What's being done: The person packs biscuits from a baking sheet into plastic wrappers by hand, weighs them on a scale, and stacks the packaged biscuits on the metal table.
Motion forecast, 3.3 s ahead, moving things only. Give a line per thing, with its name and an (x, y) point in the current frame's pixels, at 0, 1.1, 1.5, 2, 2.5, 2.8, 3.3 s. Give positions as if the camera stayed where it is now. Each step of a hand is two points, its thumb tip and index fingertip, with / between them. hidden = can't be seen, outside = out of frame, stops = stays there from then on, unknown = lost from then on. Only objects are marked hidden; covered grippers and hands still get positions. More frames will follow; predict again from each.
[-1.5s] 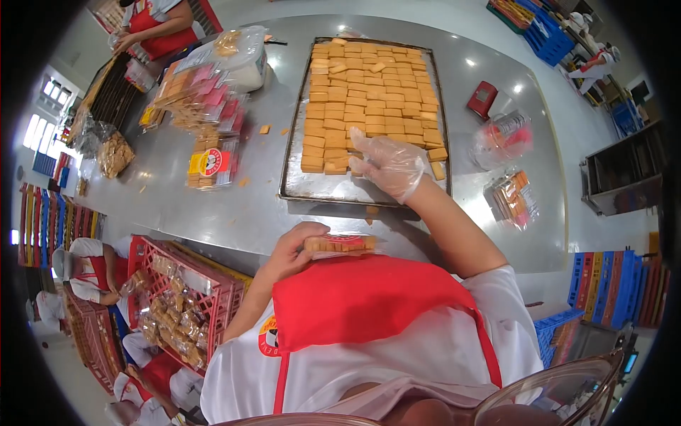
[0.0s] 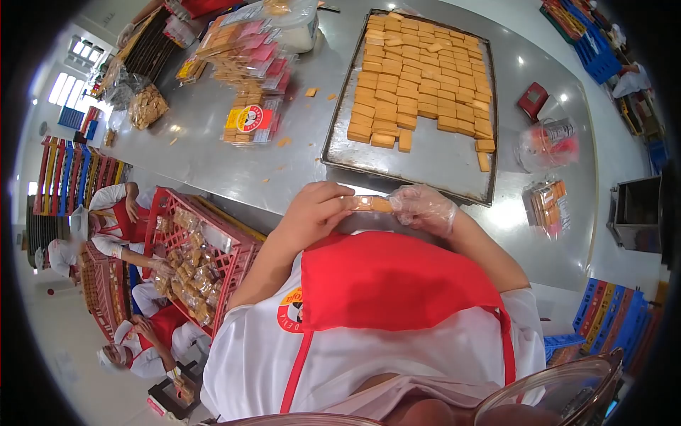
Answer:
clear plastic wrapper of biscuits: (367, 206) (374, 201) (376, 207) (369, 210) (354, 210) (248, 146) (249, 117)
small stack of biscuits: (375, 203) (377, 194) (376, 200) (359, 203) (341, 207) hidden hidden
left hand: (349, 214)/(352, 202) (356, 212)/(357, 199) (354, 216)/(358, 202) (355, 218)/(362, 194) (337, 218)/(336, 196) (233, 140)/(234, 125) (254, 118)/(233, 102)
right hand: (392, 201)/(394, 211) (410, 201)/(396, 200) (400, 228)/(395, 203) (388, 235)/(378, 205) (405, 217)/(397, 206) (440, 186)/(440, 190) (475, 183)/(476, 180)

